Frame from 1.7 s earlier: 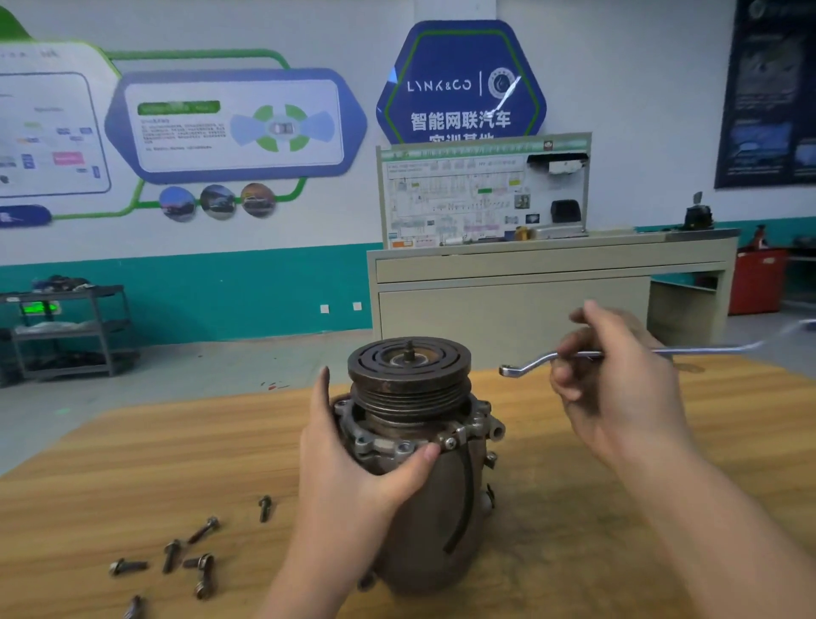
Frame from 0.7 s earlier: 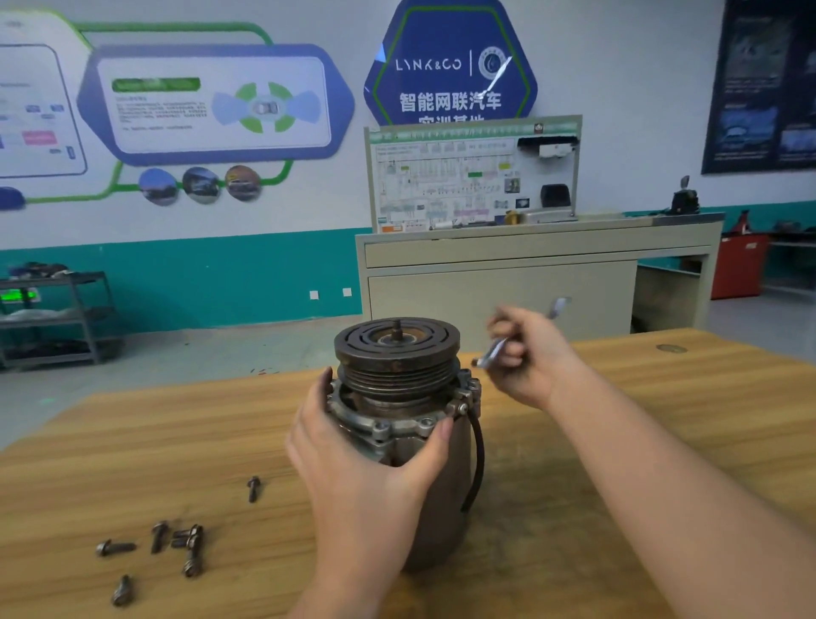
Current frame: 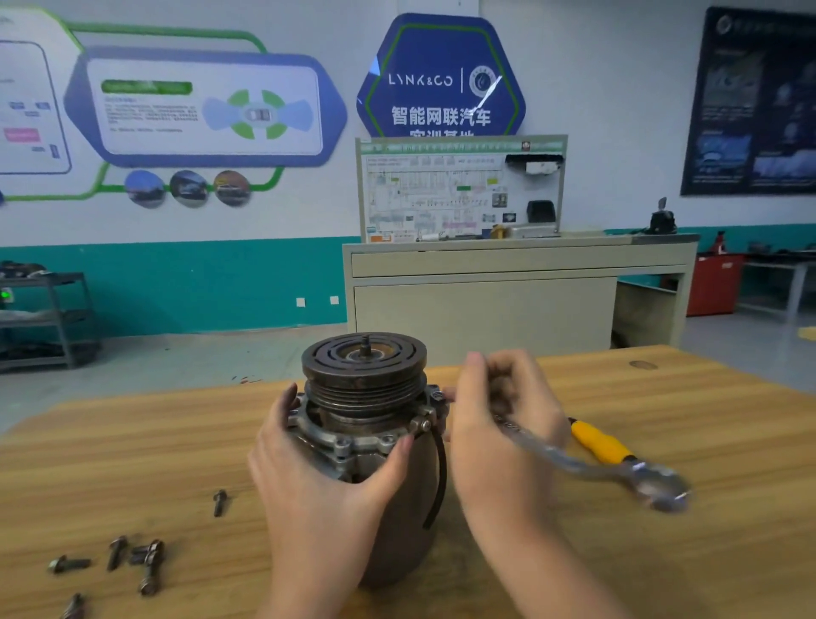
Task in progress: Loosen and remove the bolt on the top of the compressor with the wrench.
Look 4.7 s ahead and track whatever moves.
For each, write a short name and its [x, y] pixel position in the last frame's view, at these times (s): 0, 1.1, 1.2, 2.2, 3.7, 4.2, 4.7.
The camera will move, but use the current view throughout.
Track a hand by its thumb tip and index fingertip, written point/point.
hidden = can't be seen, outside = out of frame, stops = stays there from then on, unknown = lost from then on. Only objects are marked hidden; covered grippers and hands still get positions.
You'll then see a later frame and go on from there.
silver ring wrench: [542, 448] [539, 453] [579, 397] [553, 461] [504, 431] [500, 448] [505, 441]
left hand: [410, 453]/[292, 381] [405, 455]/[300, 376] [406, 458]/[301, 377] [399, 450]/[299, 370] [380, 455]/[301, 367] stops
right hand: [471, 353]/[467, 388] [471, 349]/[461, 395] [524, 329]/[489, 364] [477, 353]/[467, 388] [421, 417]/[429, 414] [422, 420]/[425, 411] [426, 417]/[424, 402]

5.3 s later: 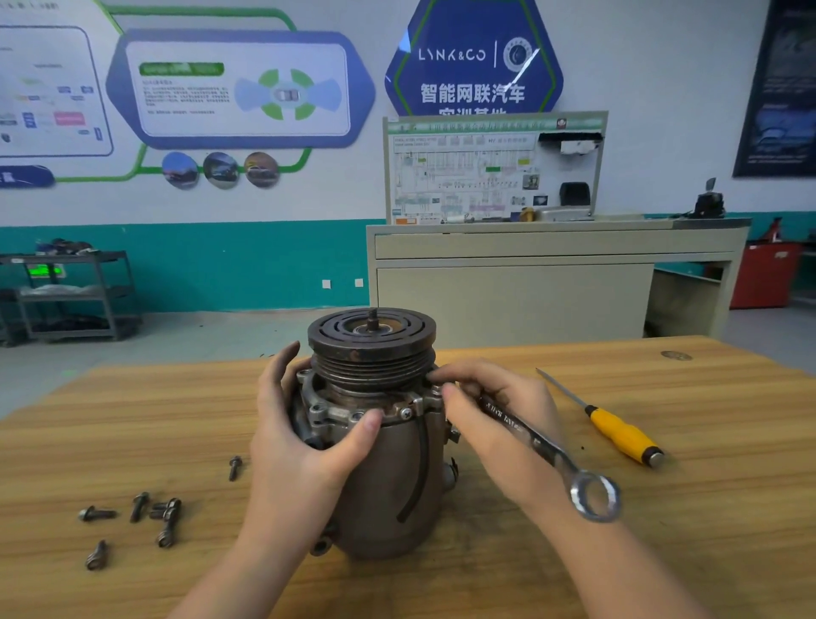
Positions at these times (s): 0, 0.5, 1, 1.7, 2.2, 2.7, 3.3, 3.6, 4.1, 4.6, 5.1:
silver ring wrench: [520, 429] [528, 431] [528, 431] [521, 435] [532, 431] [534, 426] [516, 417] [535, 422] [535, 430] stops
left hand: [379, 423]/[306, 339] [380, 425]/[305, 339] [380, 423]/[307, 339] [379, 425]/[307, 338] [380, 426]/[308, 339] [382, 421]/[330, 347] [382, 423]/[330, 348] [379, 424]/[330, 349] [379, 421]/[328, 346] [379, 424]/[317, 343] [380, 422]/[315, 342]
right hand: [435, 391]/[424, 379] [439, 389]/[428, 374] [434, 387]/[430, 370] [433, 393]/[444, 372] [438, 387]/[429, 376] [435, 384]/[432, 369] [441, 386]/[428, 380] [447, 382]/[432, 377] [445, 382]/[429, 373] [447, 378]/[434, 374] [450, 382]/[438, 373]

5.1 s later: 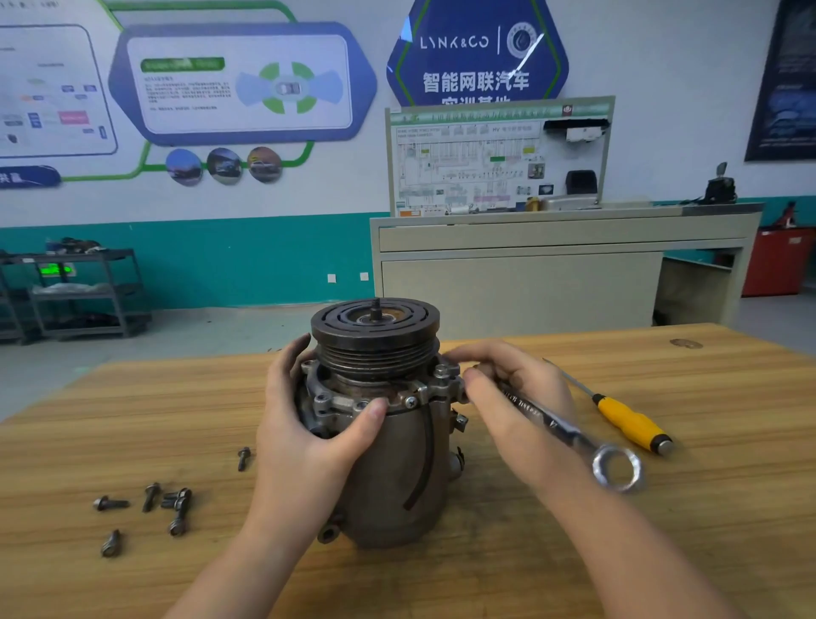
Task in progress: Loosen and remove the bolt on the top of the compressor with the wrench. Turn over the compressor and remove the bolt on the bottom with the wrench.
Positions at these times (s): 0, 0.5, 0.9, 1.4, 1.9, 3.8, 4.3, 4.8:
gray metal compressor: [379, 422] [379, 420] [377, 418] [375, 420] [374, 419] [399, 404] [532, 382] [475, 392]
silver ring wrench: [541, 417] [526, 371] [513, 337] [466, 362] [450, 346] [610, 436] stops
dark steel bolt: [442, 370] [449, 371] [454, 370] hidden hidden hidden [190, 457] [190, 457]
left hand: [384, 410]/[318, 332] [388, 408]/[311, 325] [387, 409]/[308, 322] [385, 408]/[308, 322] [385, 404]/[305, 321] [457, 387]/[441, 284] [441, 385]/[426, 345] [363, 291]/[383, 291]
right hand: [454, 370]/[442, 361] [437, 373]/[431, 374] [430, 363]/[449, 365] [425, 373]/[442, 370] [414, 372]/[453, 378] unknown

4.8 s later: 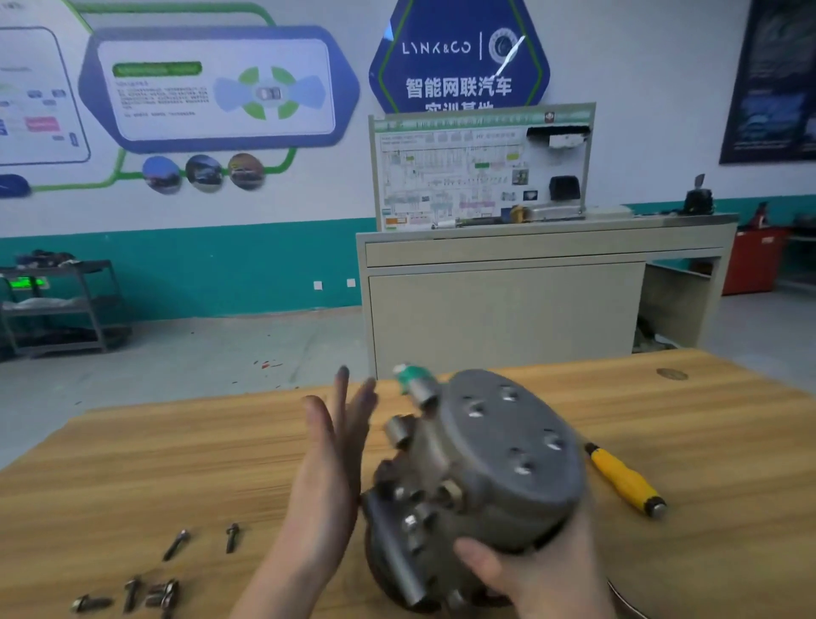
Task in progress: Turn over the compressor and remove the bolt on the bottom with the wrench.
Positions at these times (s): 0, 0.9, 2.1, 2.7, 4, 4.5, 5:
gray metal compressor: [472, 488] [460, 499] [439, 510] [414, 512] [429, 500] [406, 460] [425, 513]
silver ring wrench: [615, 591] [595, 514] [649, 495] [646, 409] [470, 377] [223, 588] [682, 550]
silver hex bolt: [520, 461] [520, 461] [520, 461] [520, 461] [460, 459] [463, 468] [467, 478]
left hand: [355, 392]/[374, 368] [456, 453]/[335, 387] [519, 522]/[406, 392] [491, 587]/[395, 392] [458, 568]/[405, 419] outside/[171, 529] [470, 590]/[327, 475]
right hand: [438, 583]/[502, 447] [567, 483]/[578, 502] [602, 436]/[583, 427] [578, 276]/[572, 366] [436, 392]/[425, 334] [278, 515]/[270, 450] [512, 434]/[499, 427]

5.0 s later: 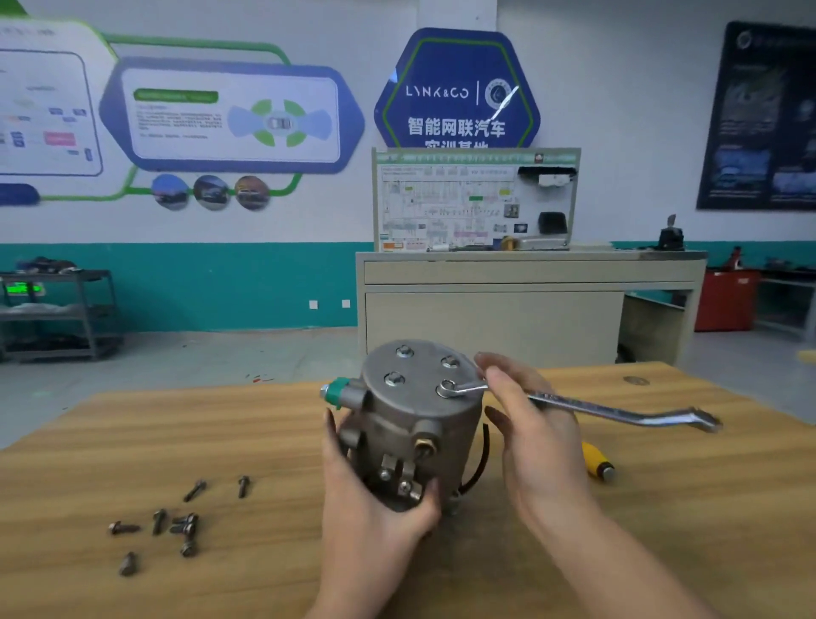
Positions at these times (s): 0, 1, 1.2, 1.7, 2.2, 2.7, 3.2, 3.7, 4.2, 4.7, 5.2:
gray metal compressor: [414, 434] [399, 442] [397, 443] [403, 435] [378, 440] [402, 438] [387, 433] [393, 439] [397, 431] [401, 438] [404, 426]
silver ring wrench: [576, 406] [464, 498] [565, 408] [408, 327] [461, 467] [443, 329] [373, 512] [464, 326] [297, 448] [488, 333] [326, 464]
silver hex bolt: [446, 388] [418, 403] [429, 393] [446, 389] [384, 397] [436, 389] [416, 396] [431, 383] [436, 385] stops
left hand: [447, 495]/[341, 401] [434, 506]/[349, 425] [432, 504]/[340, 427] [448, 513]/[355, 427] [410, 500]/[326, 430] [440, 508]/[345, 429] [373, 464]/[364, 443] [426, 499]/[333, 438] [419, 489]/[382, 437] [440, 512]/[345, 431] [439, 503]/[355, 424]
right hand: [481, 371]/[471, 364] [405, 446]/[457, 490] [556, 365]/[539, 409] [397, 289]/[382, 275] [447, 448]/[447, 520] [436, 299]/[452, 306] [313, 486]/[351, 487] [470, 297]/[467, 319] [242, 465]/[305, 451] [482, 307]/[487, 327] [280, 455]/[344, 465]

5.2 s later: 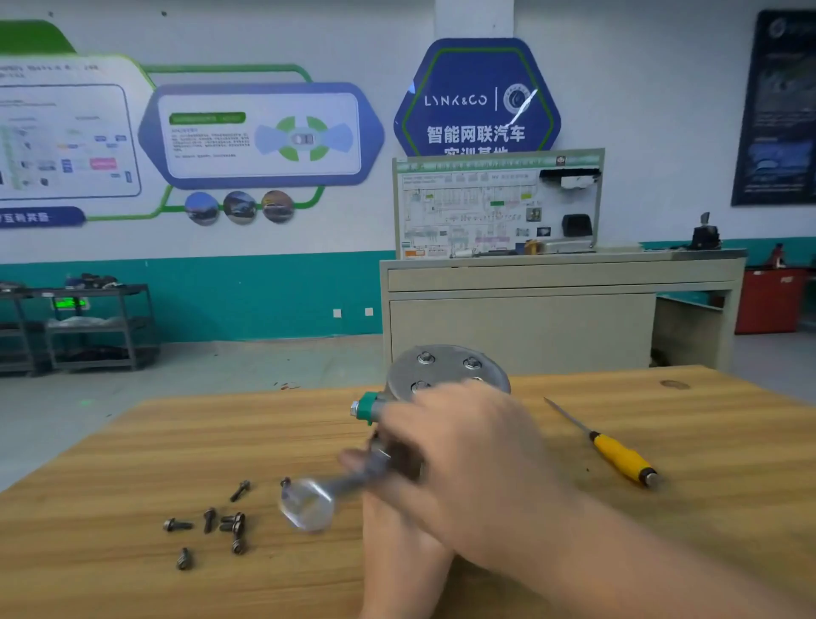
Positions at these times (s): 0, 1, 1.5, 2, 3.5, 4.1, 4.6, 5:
gray metal compressor: [444, 428] [443, 435] [442, 434] [439, 435] [439, 438] [451, 442] [444, 441] [434, 443]
silver ring wrench: [380, 459] [551, 481] [438, 330] [607, 463] [542, 402] [552, 403] [565, 399] [570, 399]
silver hex bolt: [479, 389] [484, 389] [470, 392] [476, 391] [454, 385] [469, 384] [278, 407] hidden
left hand: [481, 503]/[395, 425] [489, 508]/[417, 424] [482, 507]/[387, 427] [473, 508]/[385, 429] [462, 386]/[466, 370] [478, 394]/[482, 375] [276, 382]/[272, 398] [305, 398]/[304, 389]
right hand: [339, 449]/[395, 461] [506, 440]/[490, 457] [428, 321]/[428, 321] [536, 400]/[494, 416] [509, 366]/[478, 360] [521, 369]/[491, 359] [530, 368]/[505, 359] [537, 371]/[511, 366]

